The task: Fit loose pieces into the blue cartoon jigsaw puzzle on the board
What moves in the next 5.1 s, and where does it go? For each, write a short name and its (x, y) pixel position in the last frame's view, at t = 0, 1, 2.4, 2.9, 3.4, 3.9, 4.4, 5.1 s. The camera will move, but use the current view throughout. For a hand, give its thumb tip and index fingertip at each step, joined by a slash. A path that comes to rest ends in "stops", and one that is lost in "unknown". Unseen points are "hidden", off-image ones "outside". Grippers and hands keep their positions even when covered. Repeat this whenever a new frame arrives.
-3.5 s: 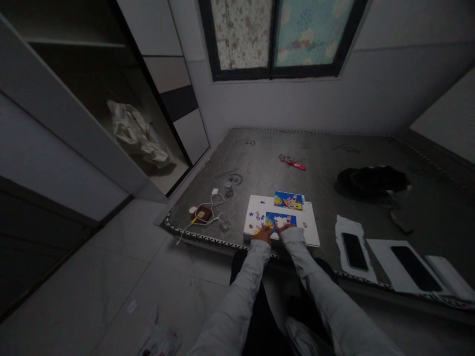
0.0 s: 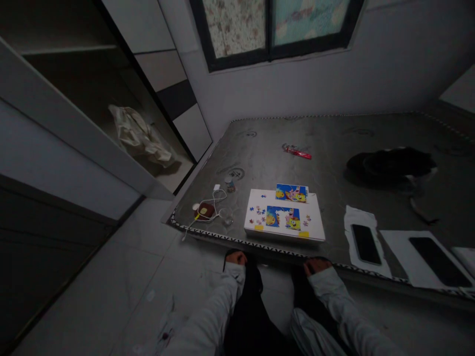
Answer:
left hand: (242, 259)/(246, 263) (245, 259)/(247, 263) (245, 255)/(247, 259) (243, 257)/(245, 262) (249, 222)/(251, 218) (248, 222)/(250, 219) (248, 224)/(249, 220) (248, 226)/(249, 223)
right hand: (308, 263)/(308, 265) (308, 264)/(306, 266) (307, 262)/(306, 264) (311, 271)/(310, 271) (318, 273)/(316, 275) (322, 269)/(320, 272) (308, 258)/(307, 260) (286, 252)/(284, 257)

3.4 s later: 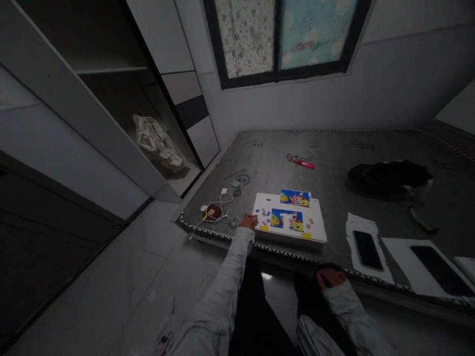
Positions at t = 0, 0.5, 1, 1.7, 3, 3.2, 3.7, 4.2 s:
small jigsaw piece: (257, 222) (255, 223) (255, 226) (256, 226) (281, 225) (282, 227) (282, 228) hidden
left hand: (255, 223)/(257, 219) (254, 223)/(255, 221) (253, 225)/(254, 221) (253, 227)/(255, 224) (276, 239)/(283, 230) (276, 238)/(282, 231) (276, 238)/(282, 230) (271, 246)/(277, 236)
right hand: (320, 273)/(318, 276) (324, 269)/(322, 273) (311, 259)/(309, 261) (289, 251)/(287, 256) (285, 225)/(287, 225) (286, 226)/(287, 226) (298, 224)/(299, 225) (327, 258)/(327, 259)

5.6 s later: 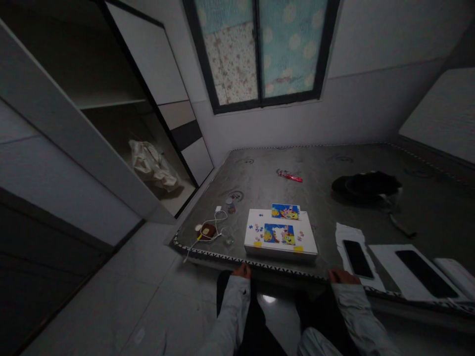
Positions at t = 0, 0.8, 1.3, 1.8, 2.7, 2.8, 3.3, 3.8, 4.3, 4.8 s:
small pinkish jigsaw piece: (257, 226) (257, 226) (257, 226) (257, 226) (257, 225) (257, 225) (279, 241) stops
right hand: (330, 272)/(330, 273) (323, 271)/(325, 275) (322, 270)/(322, 271) (316, 268)/(317, 269) (316, 268)/(315, 271) (317, 268)/(315, 272) (298, 264)/(295, 261) (286, 256)/(284, 245) stops

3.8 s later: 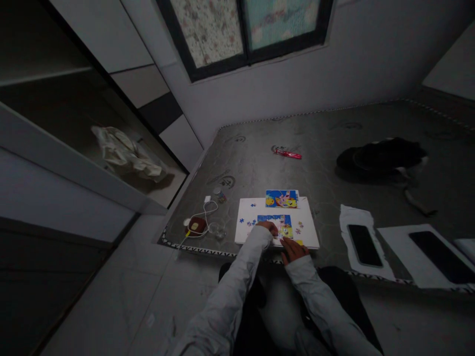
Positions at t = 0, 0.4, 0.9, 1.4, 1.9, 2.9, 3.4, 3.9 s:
left hand: (275, 235)/(276, 232) (276, 233)/(277, 230) (272, 233)/(274, 231) (270, 247)/(275, 236) (271, 248)/(275, 236) (273, 255)/(276, 242) (248, 277)/(248, 276) (238, 278)/(241, 283)
right hand: (284, 251)/(280, 239) (285, 252)/(280, 239) (285, 251)/(281, 239) (284, 248)/(276, 235) (282, 244)/(277, 234) (326, 275)/(322, 269) (341, 288)/(337, 279) (330, 285)/(326, 276)

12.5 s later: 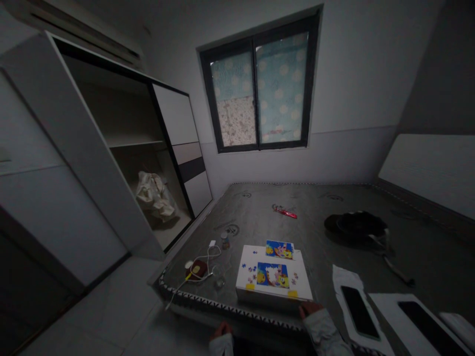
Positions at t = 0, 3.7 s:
right hand: (301, 306)/(301, 310) (304, 329)/(302, 332)

